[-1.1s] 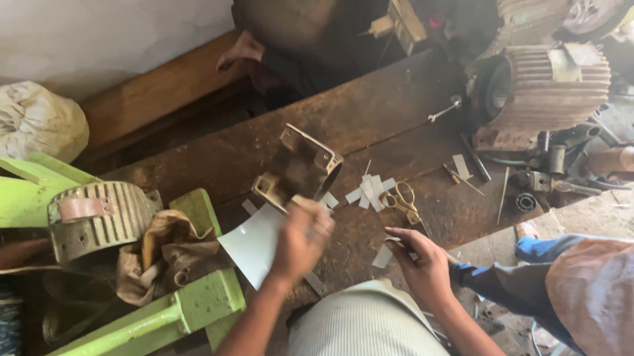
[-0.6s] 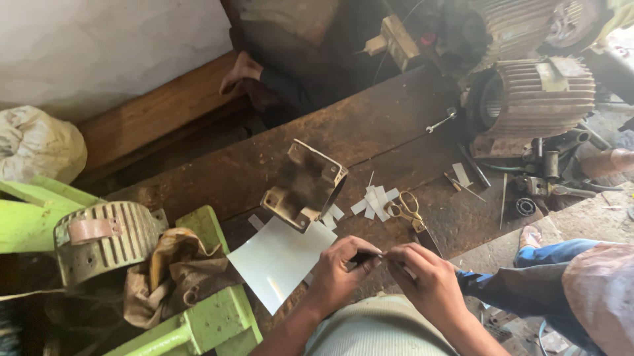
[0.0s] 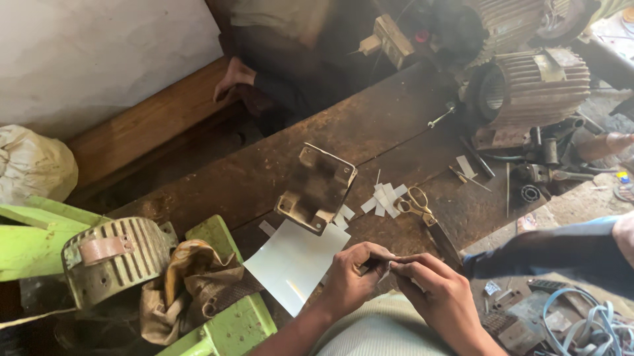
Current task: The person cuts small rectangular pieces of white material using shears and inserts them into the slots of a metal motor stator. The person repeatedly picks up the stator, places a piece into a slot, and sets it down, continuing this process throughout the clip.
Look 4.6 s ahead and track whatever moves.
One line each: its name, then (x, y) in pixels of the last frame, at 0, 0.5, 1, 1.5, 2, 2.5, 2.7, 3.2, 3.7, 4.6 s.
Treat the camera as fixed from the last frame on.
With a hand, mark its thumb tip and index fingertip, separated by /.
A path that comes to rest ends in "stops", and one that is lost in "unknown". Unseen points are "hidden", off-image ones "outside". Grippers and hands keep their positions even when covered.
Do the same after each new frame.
small white insulation strip: (386, 267) (386, 264) (397, 262) (399, 263) (397, 261) (394, 264) (393, 263) (393, 272) (399, 271) (381, 241)
left hand: (388, 264)/(389, 257) (385, 263)/(385, 254) (394, 259)/(394, 253) (395, 262)/(391, 258) (389, 271)/(388, 247) (389, 263)/(391, 255) (390, 262)/(390, 255) (391, 264)/(393, 259) (399, 257)/(397, 253) (393, 265)/(393, 257)
right hand: (399, 279)/(396, 266) (397, 277)/(395, 263) (402, 262)/(405, 258) (406, 270)/(406, 263) (411, 264)/(411, 253) (403, 277)/(402, 263) (404, 278)/(402, 263) (404, 276)/(406, 269) (410, 266)/(412, 259) (430, 236)/(433, 221)

